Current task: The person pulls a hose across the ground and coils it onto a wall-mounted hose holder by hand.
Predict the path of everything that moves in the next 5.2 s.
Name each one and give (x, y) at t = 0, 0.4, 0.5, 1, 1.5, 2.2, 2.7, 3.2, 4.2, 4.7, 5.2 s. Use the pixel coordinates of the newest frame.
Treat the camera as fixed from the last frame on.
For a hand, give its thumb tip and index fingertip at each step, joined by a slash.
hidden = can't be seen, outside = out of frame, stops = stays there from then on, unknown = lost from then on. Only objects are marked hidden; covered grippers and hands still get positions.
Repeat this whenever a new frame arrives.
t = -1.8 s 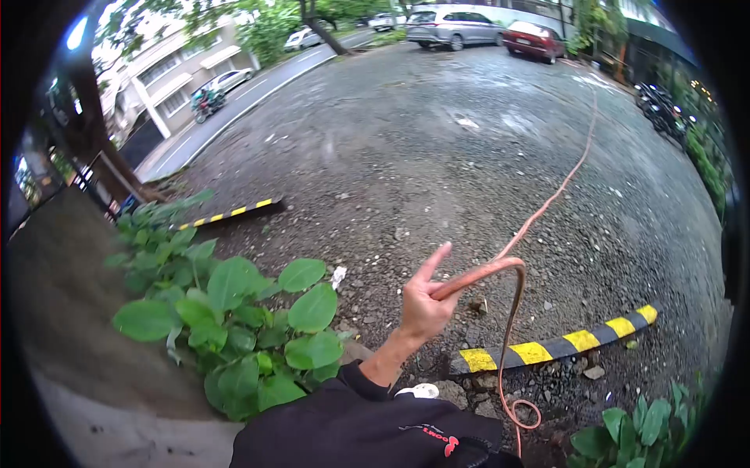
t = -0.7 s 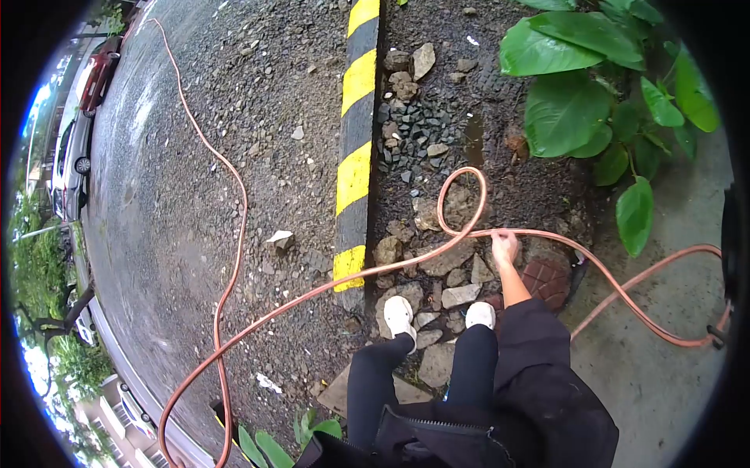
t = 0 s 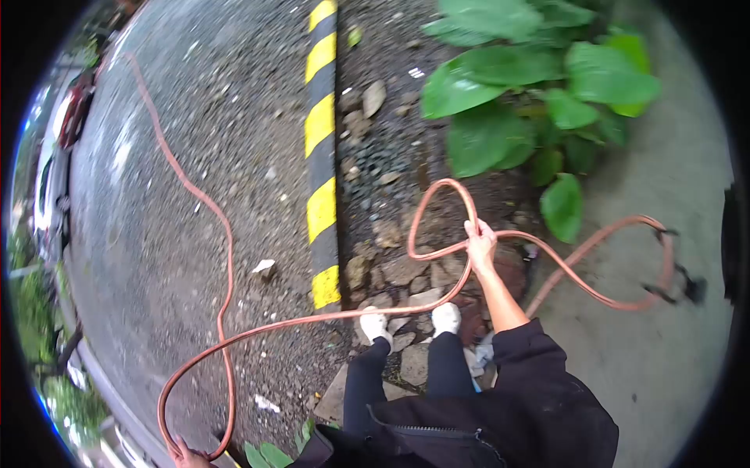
orange garden hose: (352, 314) (602, 389) (664, 358) (631, 439) hidden outside (442, 424) (398, 176) (81, 435) (98, 433) (113, 451)
left hand: (175, 437)/(166, 434) outside outside outside outside (97, 378)/(80, 342) unknown
right hand: (468, 223)/(471, 220) (697, 256)/(698, 248) (712, 273)/(712, 266) (702, 326)/(701, 319) unknown

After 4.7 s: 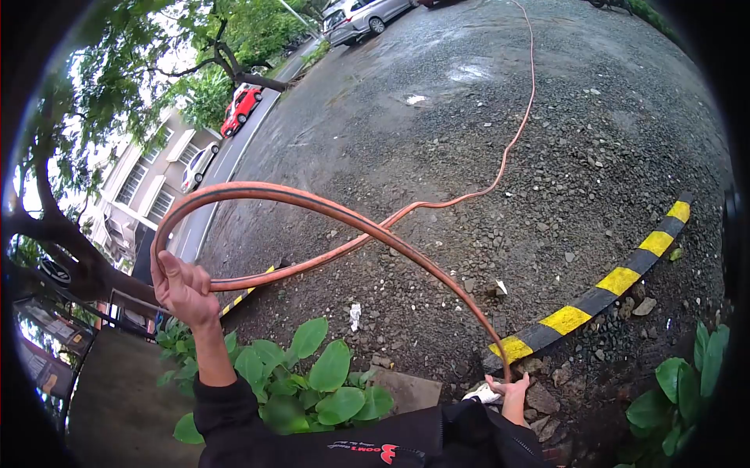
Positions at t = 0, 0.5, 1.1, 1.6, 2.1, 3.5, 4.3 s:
orange garden hose: (375, 230) (362, 256) (470, 366) (648, 447) hidden hidden outside
left hand: (157, 256)/(169, 257) (161, 264)/(166, 249) (193, 233)/(190, 223) (425, 229)/(420, 221) (595, 325)/(586, 302) (637, 349)/(630, 326) unknown
right hand: (531, 372)/(506, 378) (490, 337)/(473, 364) (606, 413)/(598, 416) unknown

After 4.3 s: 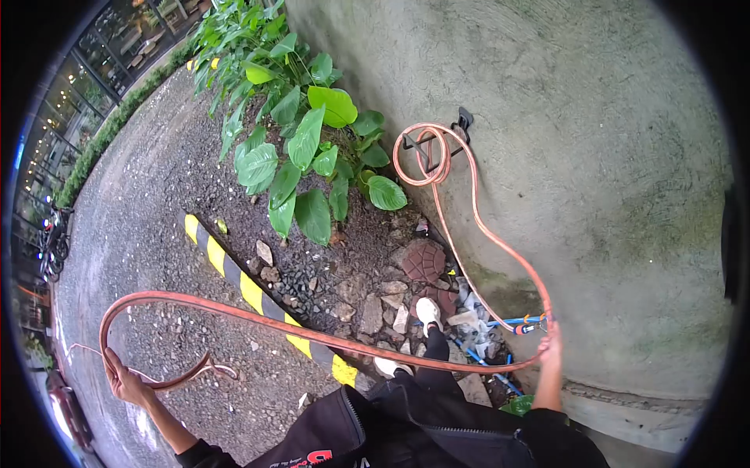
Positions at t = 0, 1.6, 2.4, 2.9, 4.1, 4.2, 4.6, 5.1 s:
orange garden hose: (340, 343) (341, 238) (354, 351) (330, 339) (325, 182) (354, 199) (393, 293) (411, 306)
left hand: (109, 355)/(107, 354) (155, 422)/(149, 414) (339, 364)/(327, 345) (331, 340)/(324, 336) (272, 295)/(272, 309) (271, 289)/(276, 312) (308, 289)/(305, 302) (336, 318)/(335, 324)
right hand: (553, 323)/(551, 322) (488, 163)/(490, 161) (380, 299)/(379, 305) (519, 211)/(496, 216) (424, 65)/(422, 65) (448, 63)/(441, 64) (493, 171)/(498, 169) (496, 228)/(503, 223)

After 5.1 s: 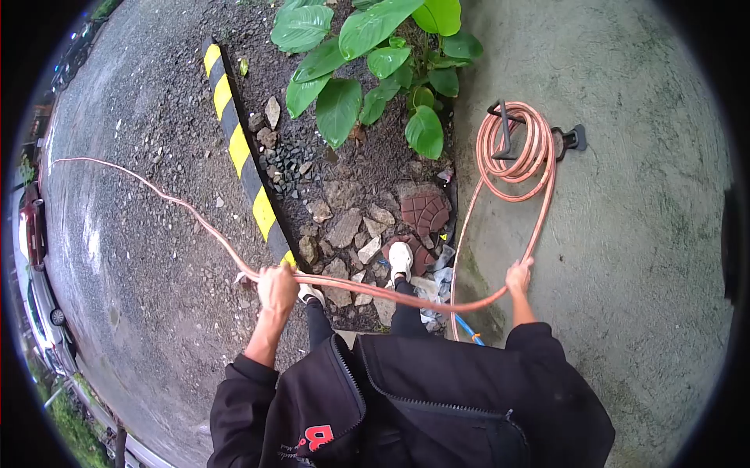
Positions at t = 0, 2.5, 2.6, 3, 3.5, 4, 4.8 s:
orange garden hose: (381, 292) (127, 276) (94, 442) (186, 252) (185, 232) hidden (332, 296)
left hand: (293, 270)/(290, 275) (74, 274)/(74, 280) unknown
right hand: (515, 260)/(525, 259) (630, 252)/(626, 259) (602, 226)/(596, 232) (522, 203)/(529, 206) (522, 238)/(529, 242) (417, 269)/(435, 273) (419, 123)/(422, 146)

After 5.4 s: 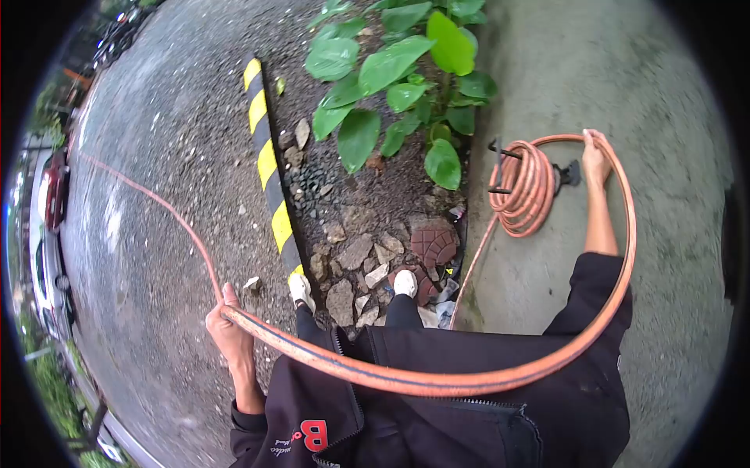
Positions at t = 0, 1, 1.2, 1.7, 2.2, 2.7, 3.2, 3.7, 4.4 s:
orange garden hose: (398, 380) (203, 261) (177, 301) (95, 310) (140, 261) (219, 198) (256, 127) (403, 349) (368, 311)
left hand: (226, 284)/(237, 316) (256, 272)/(251, 264) (185, 298)/(160, 267) (126, 256)/(95, 238) unknown
right hand: (586, 130)/(588, 132) (249, 305)/(254, 276) (223, 354)/(224, 339) unknown

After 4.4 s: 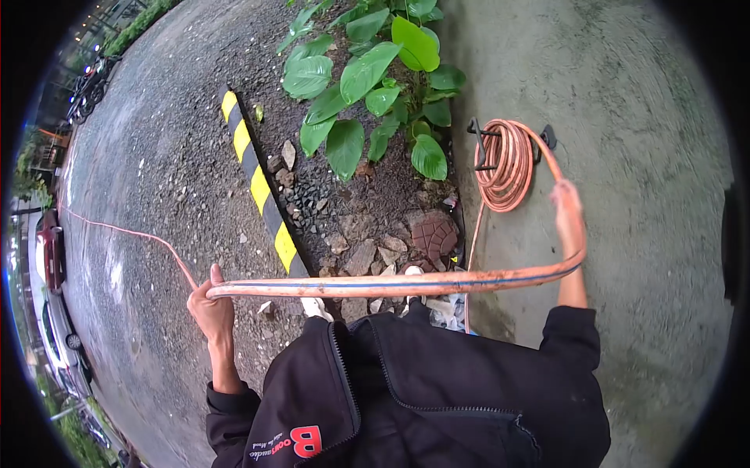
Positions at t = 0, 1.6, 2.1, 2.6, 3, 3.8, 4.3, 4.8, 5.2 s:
orange garden hose: (393, 285) (184, 342) (227, 242) (351, 319) (308, 251) (284, 336) (322, 345) (284, 313) (340, 314)
left hand: (216, 267)/(222, 293) (150, 293)/(155, 306) outside (182, 446)/(201, 455) (155, 427)/(169, 441) (214, 428)/(225, 437) (206, 422)/(210, 424) (270, 354)/(266, 356) (316, 347)/(307, 349)
right hand: (563, 193)/(562, 181) (543, 467)/(539, 444) (360, 261)/(354, 253) (447, 255)/(447, 239) (511, 171)/(509, 177) (505, 242)/(505, 242) (447, 302)/(449, 303) (370, 256)/(377, 276) (350, 229)/(351, 237)

